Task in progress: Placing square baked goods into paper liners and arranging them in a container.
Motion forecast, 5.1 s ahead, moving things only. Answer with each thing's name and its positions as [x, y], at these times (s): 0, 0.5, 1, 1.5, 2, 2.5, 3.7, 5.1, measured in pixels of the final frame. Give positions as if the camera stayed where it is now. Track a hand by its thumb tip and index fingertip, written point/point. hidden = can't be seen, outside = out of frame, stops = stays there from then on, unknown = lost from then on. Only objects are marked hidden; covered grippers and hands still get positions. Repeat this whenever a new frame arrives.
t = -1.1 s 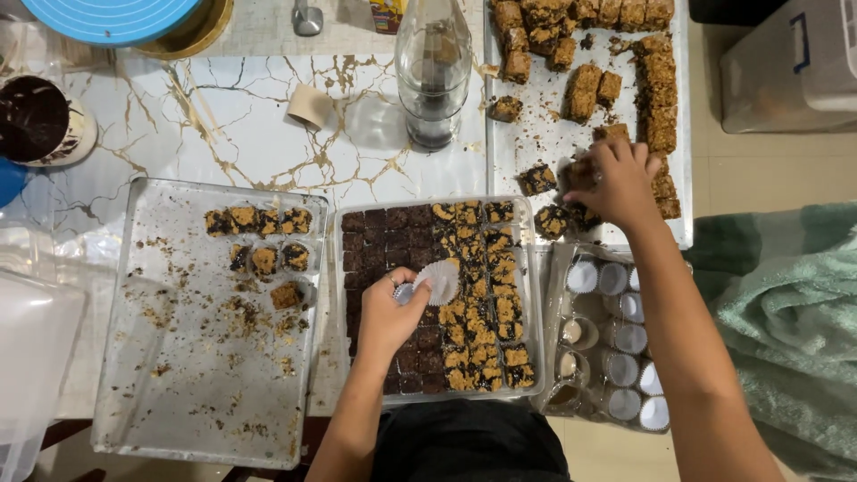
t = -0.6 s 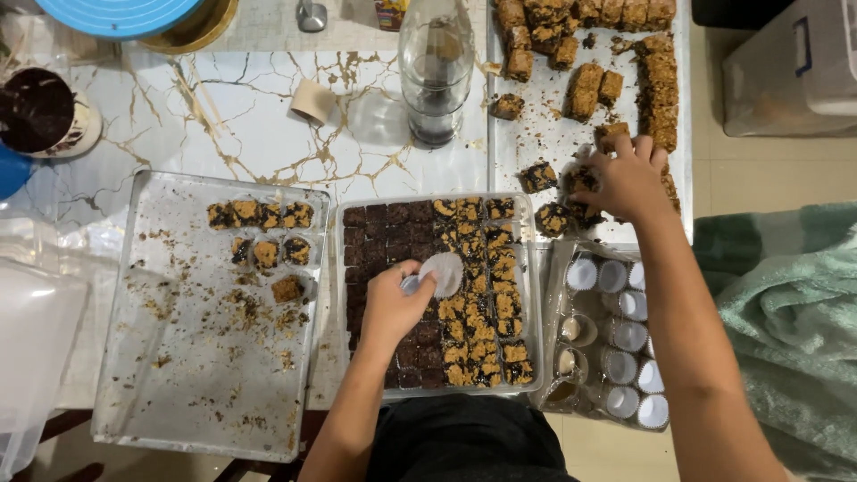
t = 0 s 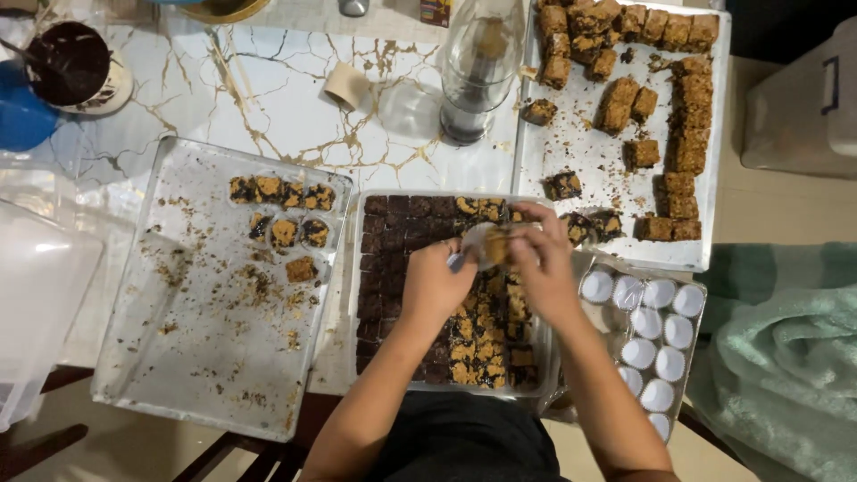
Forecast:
chocolate crumb-topped baked square: [497, 248] [477, 257] [414, 274] [252, 284] stops
stack of white paper liners: [457, 261] [446, 299] [389, 317] [238, 345] [184, 341] [244, 327] [243, 318] [380, 293]
single white paper liner: [478, 242] [465, 246] [403, 263] [245, 286] stops
left hand: [473, 253]/[469, 248] [444, 264]/[452, 254] [383, 283]/[393, 272] [212, 320]/[223, 303] [186, 324]/[179, 312] [250, 306]/[254, 307] [247, 303]/[247, 302] [379, 264]/[384, 278]
right hand: [514, 241]/[507, 231] [448, 288]/[479, 250] [383, 314]/[365, 257] [221, 320]/[200, 291] [285, 293]/[265, 270] [285, 308]/[263, 281] [280, 303]/[274, 281] [388, 287]/[398, 250]

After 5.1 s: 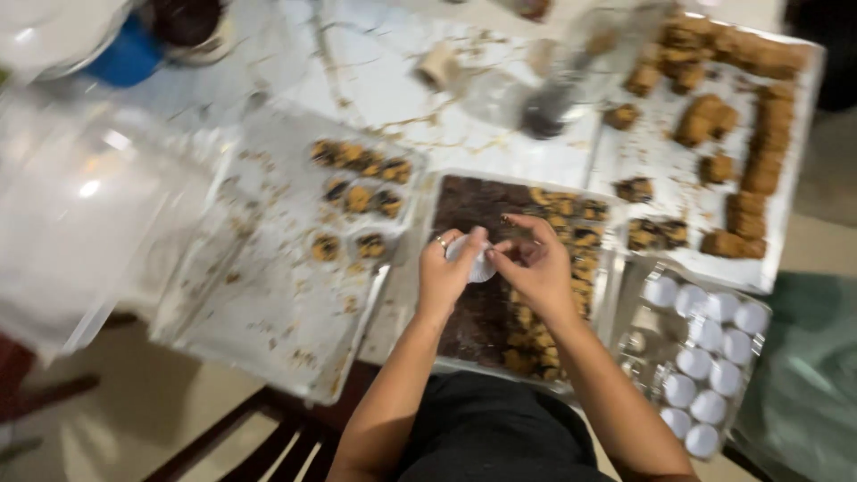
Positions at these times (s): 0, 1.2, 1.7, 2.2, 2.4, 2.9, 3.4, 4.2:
chocolate crumb-topped baked square: [723, 120] [747, 110] [673, 148] [677, 152] [685, 148] [602, 243] [505, 276] [332, 290]
stack of white paper liners: [474, 262] [528, 225] [536, 228] [543, 225] [548, 224] [556, 267] [474, 300] [309, 330]
single white paper liner: hidden [563, 226] [571, 230] [578, 220] [582, 220] [592, 227] [497, 269] [326, 296]
left hand: [478, 233]/[477, 248] [550, 221]/[540, 224] [559, 225]/[549, 230] [567, 219]/[558, 218] [571, 219]/[560, 214] [564, 241]/[572, 237] [473, 269]/[479, 268] [307, 322]/[309, 308]
right hand: [494, 253]/[506, 219] [727, 129]/[769, 97] [683, 152]/[696, 141] [672, 169]/[691, 142] [672, 170]/[696, 154] [610, 264]/[612, 227] [516, 313]/[502, 243] [348, 308]/[332, 280]

